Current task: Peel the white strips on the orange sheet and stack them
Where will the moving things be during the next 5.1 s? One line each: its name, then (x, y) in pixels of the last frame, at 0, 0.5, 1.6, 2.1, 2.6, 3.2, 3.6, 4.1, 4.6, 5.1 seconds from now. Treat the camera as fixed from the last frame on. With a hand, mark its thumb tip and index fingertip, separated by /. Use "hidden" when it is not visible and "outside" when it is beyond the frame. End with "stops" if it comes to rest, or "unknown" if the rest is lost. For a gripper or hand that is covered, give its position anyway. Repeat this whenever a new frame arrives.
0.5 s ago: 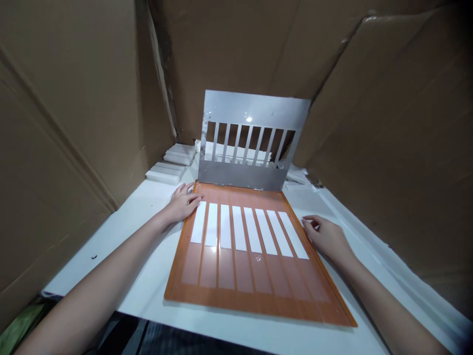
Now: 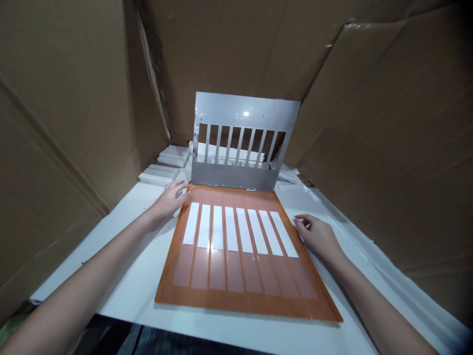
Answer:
left hand: (189, 192)/(191, 187) (194, 202)/(199, 196) (191, 210)/(197, 211) (194, 223)/(197, 210) (195, 233)/(197, 208) (195, 233)/(195, 208) (192, 230)/(191, 195) (193, 230)/(198, 198) (194, 230)/(199, 202) (195, 231)/(201, 201)
right hand: (297, 220)/(293, 220) (298, 219)/(295, 220) (294, 219)/(292, 218) (273, 201)/(271, 197) (196, 193)/(200, 197) (198, 196)/(194, 184) (197, 209)/(190, 212) (195, 222)/(193, 219) (195, 222)/(193, 219) (194, 222)/(191, 216)

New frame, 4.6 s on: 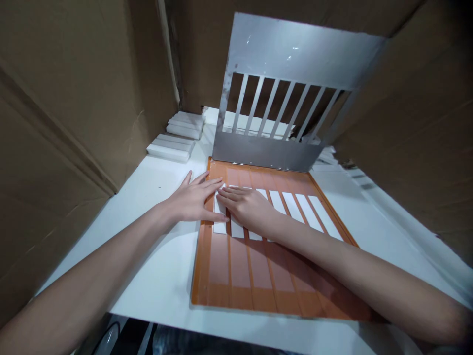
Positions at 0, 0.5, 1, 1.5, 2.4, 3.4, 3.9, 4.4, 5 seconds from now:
clear plastic wrapper strip: (220, 229) (219, 229) (219, 229) (219, 229) (219, 229) (219, 229) (219, 227) (219, 228) (218, 218)
left hand: (226, 218)/(227, 184) (228, 220)/(229, 182) (228, 220)/(229, 182) (228, 219)/(229, 183) (225, 218)/(229, 183) (225, 220)/(230, 188) (224, 218)/(227, 192) stops
right hand: (223, 207)/(220, 204) (223, 207)/(217, 200) (222, 207)/(218, 200) (222, 207)/(218, 200) (223, 206)/(218, 200) (229, 213)/(224, 218) (223, 233)/(218, 235) (216, 271)/(218, 268) (214, 262)/(209, 228)

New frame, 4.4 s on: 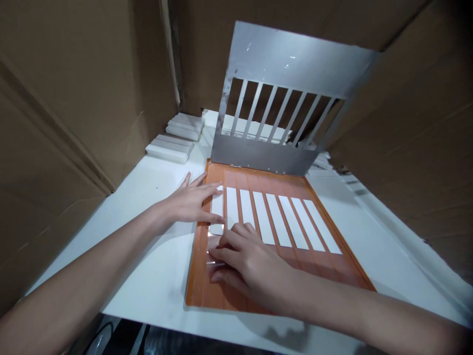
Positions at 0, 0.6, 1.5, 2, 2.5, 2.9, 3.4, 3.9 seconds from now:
clear plastic wrapper strip: (216, 229) (215, 219) (217, 212) stops
left hand: (223, 219)/(223, 194) (219, 218)/(222, 195) (208, 196)/(223, 196) (222, 221)/(224, 195) (221, 220)/(224, 195) (221, 218)/(224, 195) stops
right hand: (212, 271)/(214, 268) (210, 262)/(205, 228) (223, 207)/(218, 211) (219, 205)/(221, 209) stops

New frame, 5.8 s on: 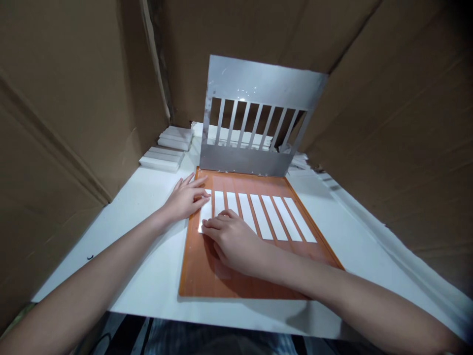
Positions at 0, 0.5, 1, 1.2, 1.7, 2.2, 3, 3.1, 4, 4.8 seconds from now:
left hand: (208, 199)/(208, 200) (217, 204)/(223, 204) (216, 202)/(221, 205) (216, 202)/(222, 204) (215, 203)/(222, 206) (224, 218)/(221, 206) (228, 227)/(222, 206) (228, 227)/(222, 207) (226, 227)/(220, 204) (227, 226)/(221, 191)
right hand: (218, 241)/(208, 240) (217, 239)/(208, 236) (218, 239)/(205, 234) (218, 238)/(206, 234) (224, 228)/(211, 233) (220, 181)/(220, 181) (220, 185)/(215, 178) (221, 186)/(214, 178) (225, 197)/(218, 199) (226, 205)/(221, 210)

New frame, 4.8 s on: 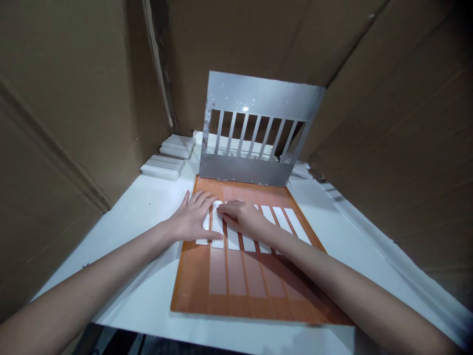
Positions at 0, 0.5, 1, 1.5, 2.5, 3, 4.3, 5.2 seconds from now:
left hand: (224, 237)/(219, 201) (225, 239)/(226, 198) (223, 239)/(225, 201) (222, 237)/(225, 201) (223, 238)/(225, 201) (222, 236)/(225, 204) (223, 241)/(218, 216) (226, 239)/(221, 216)
right hand: (224, 215)/(218, 220) (223, 220)/(219, 225) (224, 219)/(217, 222) (224, 219)/(217, 222) (223, 220)/(219, 223) (227, 224)/(216, 223) (228, 229)/(215, 225) (225, 231)/(219, 224)

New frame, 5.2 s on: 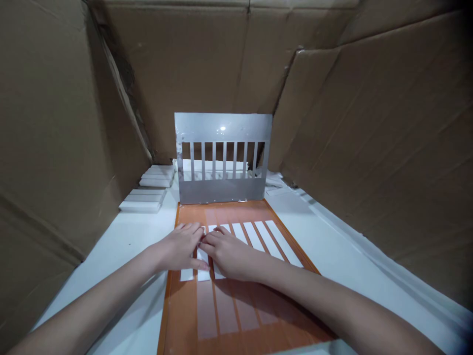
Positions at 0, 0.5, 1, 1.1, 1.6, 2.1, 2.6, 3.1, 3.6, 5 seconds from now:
clear plastic wrapper strip: (204, 272) (203, 273) (202, 273) (202, 273) (202, 273) (203, 272) (202, 272) (201, 272) (201, 268) (200, 256)
left hand: (209, 268)/(203, 243) (209, 268)/(204, 242) (209, 267)/(202, 244) (209, 267)/(203, 244) (208, 267)/(201, 244) (208, 267)/(202, 244) (207, 267)/(202, 241) (205, 266)/(198, 246) (198, 260)/(197, 247) (197, 238)/(196, 243)
right hand: (207, 259)/(201, 252) (210, 259)/(202, 251) (210, 259)/(203, 253) (209, 259)/(203, 253) (209, 259)/(202, 252) (208, 259)/(200, 251) (209, 255)/(199, 253) (207, 259)/(201, 257) (204, 334)/(205, 306) (202, 256)/(199, 257)

